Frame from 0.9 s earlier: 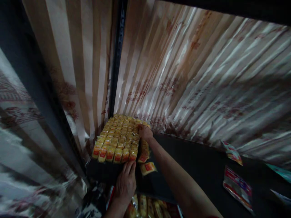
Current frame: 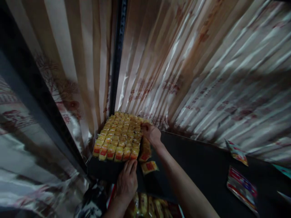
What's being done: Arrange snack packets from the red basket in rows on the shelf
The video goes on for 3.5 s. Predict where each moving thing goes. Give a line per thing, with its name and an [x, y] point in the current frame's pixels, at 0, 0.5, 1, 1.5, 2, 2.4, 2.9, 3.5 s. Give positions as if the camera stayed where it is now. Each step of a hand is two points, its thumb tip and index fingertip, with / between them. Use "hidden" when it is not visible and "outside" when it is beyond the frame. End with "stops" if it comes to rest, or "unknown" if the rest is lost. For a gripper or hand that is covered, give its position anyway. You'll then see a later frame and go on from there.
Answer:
row of yellow snack packets: [145, 150] [145, 150] [145, 147] [146, 146] [145, 145] stops
left hand: [131, 171]/[137, 161] [132, 171]/[137, 162] [133, 171]/[138, 162] [139, 173]/[143, 165] [142, 170]/[144, 161] stops
right hand: [144, 127]/[142, 126] [154, 144]/[153, 140] [144, 153]/[144, 145] [143, 155]/[145, 145] [144, 154]/[144, 150] [145, 155]/[143, 150] [148, 143]/[145, 141] [150, 137]/[143, 139]

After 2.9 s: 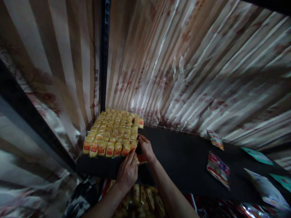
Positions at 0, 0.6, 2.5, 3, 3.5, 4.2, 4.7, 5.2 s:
right hand: [139, 136]/[136, 134] [140, 131]/[134, 133] [144, 122]/[138, 121] unknown

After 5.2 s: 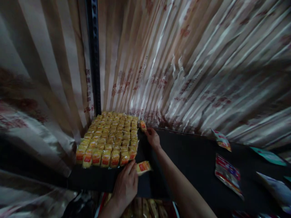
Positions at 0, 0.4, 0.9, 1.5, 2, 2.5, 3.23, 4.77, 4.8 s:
yellow snack packet with red label: [143, 168] [143, 168] [144, 168] [156, 162] [147, 133] [141, 127] [140, 128] stops
left hand: [134, 173]/[137, 164] [133, 172]/[137, 164] [138, 177]/[140, 166] [152, 175]/[153, 167] [150, 161]/[150, 150] [148, 160]/[148, 149] [148, 162]/[150, 151] unknown
right hand: [145, 131]/[146, 130] [139, 130]/[140, 129] [155, 152]/[155, 151] [158, 167]/[157, 163] [148, 134]/[148, 130] [142, 128]/[140, 125] [141, 127]/[142, 125] outside outside

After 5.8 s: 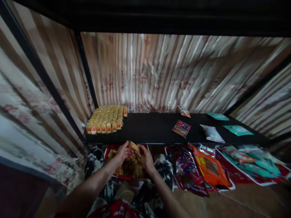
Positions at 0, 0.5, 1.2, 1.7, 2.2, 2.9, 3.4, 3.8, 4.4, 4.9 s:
yellow snack packet with red label: [134, 147] [133, 134] [132, 118] [126, 113] stops
left hand: [128, 141]/[132, 149] [130, 135]/[130, 132] [131, 126]/[129, 123] unknown
right hand: [136, 151]/[135, 148] [138, 137]/[139, 132] [132, 117]/[133, 116] [127, 114]/[127, 112] [126, 114]/[126, 110] [126, 113]/[126, 111] [127, 115]/[128, 113] [133, 127]/[131, 126] unknown

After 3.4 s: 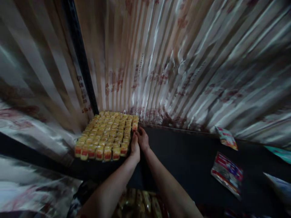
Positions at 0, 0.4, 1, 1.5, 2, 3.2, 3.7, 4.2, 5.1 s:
yellow snack packet with red label: hidden hidden hidden hidden [142, 194] [141, 149] [135, 130] stops
left hand: [135, 136]/[135, 131] [143, 165]/[146, 162] unknown
right hand: [136, 131]/[138, 127] [146, 162]/[142, 156] unknown

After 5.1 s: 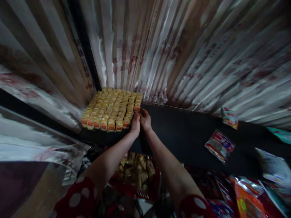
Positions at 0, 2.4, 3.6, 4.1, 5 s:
yellow snack packet with red label: hidden [139, 158] [141, 112] [137, 108] [136, 113]
left hand: [138, 115]/[138, 111] [131, 153]/[132, 160] [142, 119]/[142, 114] unknown
right hand: [140, 113]/[142, 109] [148, 152]/[144, 153] [141, 119]/[140, 117] [140, 117]/[139, 113] [150, 143]/[146, 140]

